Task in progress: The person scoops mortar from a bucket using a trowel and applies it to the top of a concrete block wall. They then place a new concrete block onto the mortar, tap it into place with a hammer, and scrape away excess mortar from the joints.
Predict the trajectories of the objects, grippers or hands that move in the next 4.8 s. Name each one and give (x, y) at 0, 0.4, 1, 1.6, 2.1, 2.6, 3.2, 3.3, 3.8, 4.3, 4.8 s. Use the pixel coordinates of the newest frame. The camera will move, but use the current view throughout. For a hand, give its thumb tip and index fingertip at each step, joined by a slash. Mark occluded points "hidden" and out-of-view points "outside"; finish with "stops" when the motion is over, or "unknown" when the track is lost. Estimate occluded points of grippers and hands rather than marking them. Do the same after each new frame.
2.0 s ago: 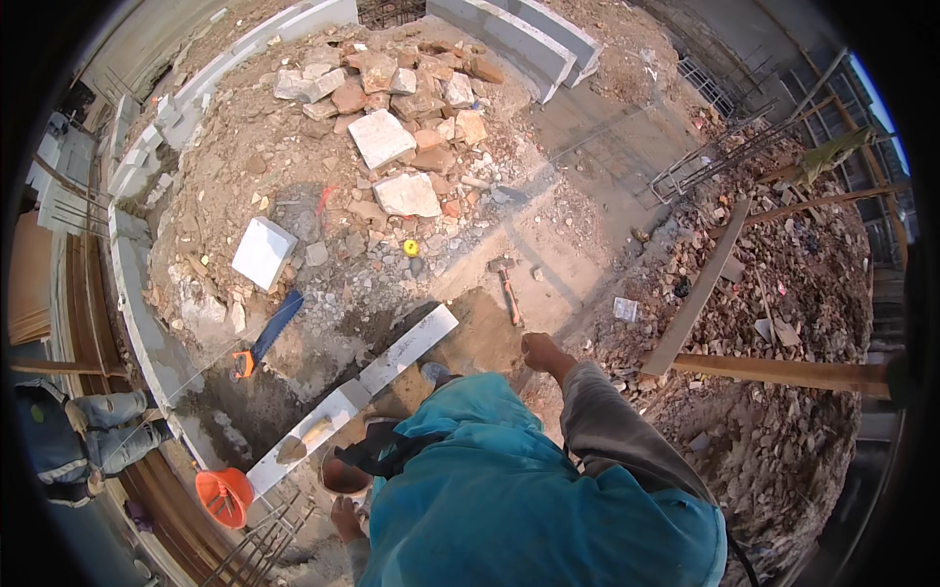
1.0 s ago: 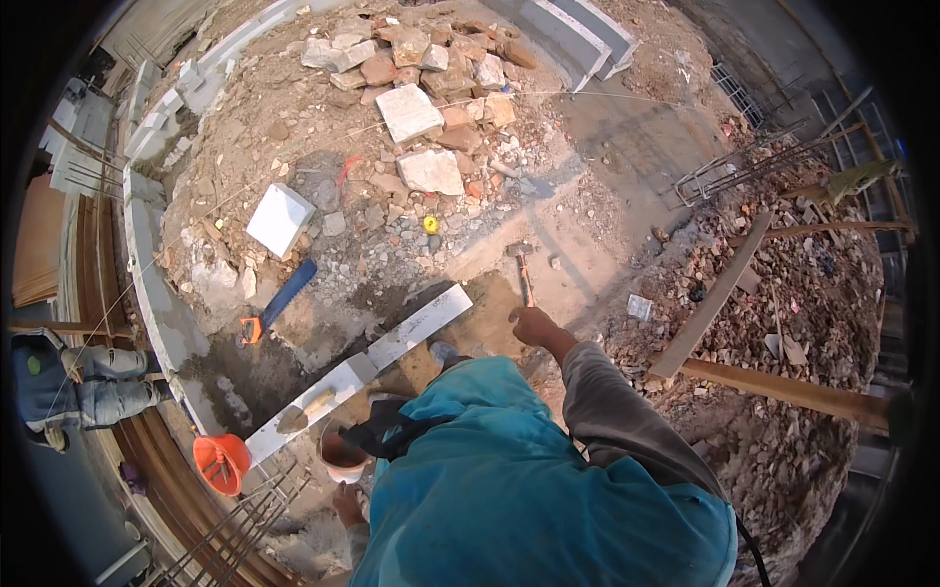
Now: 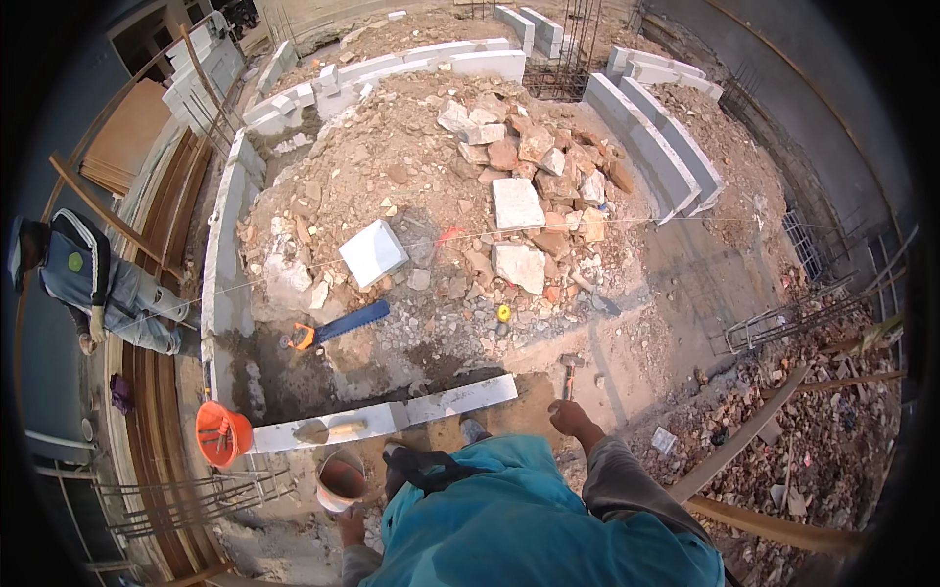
left hand: (358, 510)/(359, 509) (364, 513)/(362, 512) (360, 508)/(360, 509) (364, 512)/(366, 516) (356, 491)/(359, 494) (352, 494)/(356, 497) (352, 500)/(355, 502) (351, 502)/(354, 504) (345, 505)/(349, 505) (334, 489)/(337, 482) (328, 488)/(331, 484)
right hand: (553, 416)/(549, 410) (546, 395)/(543, 388) (549, 411)/(545, 405) (548, 415)/(545, 407) (546, 419)/(543, 413) (548, 420)/(544, 411) (548, 428)/(544, 420) (547, 429)/(543, 421) (553, 435)/(550, 427) (541, 461)/(539, 452) (542, 489)/(542, 480)

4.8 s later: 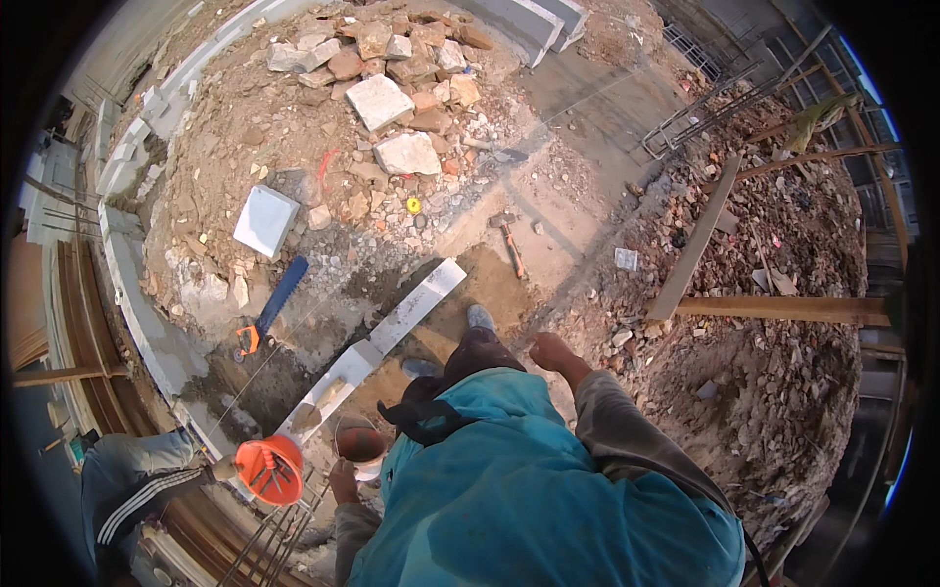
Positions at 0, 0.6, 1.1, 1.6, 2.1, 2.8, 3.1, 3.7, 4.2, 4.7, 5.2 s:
left hand: (348, 462)/(349, 457) (390, 416)/(388, 412) (418, 441)/(414, 437) (393, 405)/(395, 404) (385, 417)/(387, 414) (419, 417)/(410, 417) (426, 426)/(419, 428) (402, 433)/(405, 432) (392, 419)/(394, 416) (401, 417)/(400, 414) (395, 380)/(392, 378)
right hand: (534, 351)/(530, 343) (577, 292)/(571, 287) (570, 277)/(565, 270) (600, 286)/(593, 281) (589, 275)/(583, 270) (588, 262)/(581, 256) (595, 231)/(588, 224) (604, 290)/(596, 284) (590, 313)/(583, 307) (603, 314)/(597, 309) (610, 329)/(605, 323)

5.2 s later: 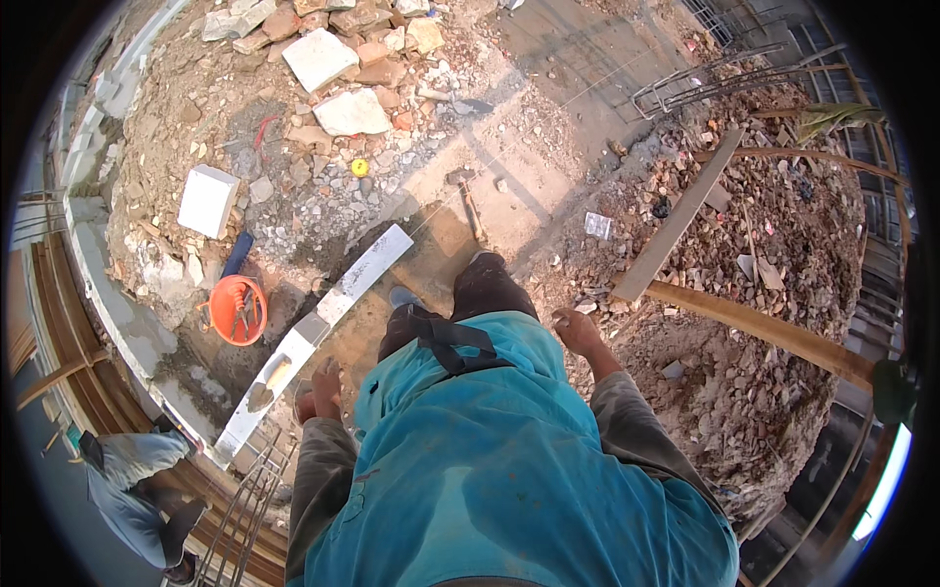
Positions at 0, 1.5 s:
left hand: (336, 363)/(334, 358) (433, 224)/(420, 222)
right hand: (559, 325)/(556, 315) (672, 213)/(665, 207)

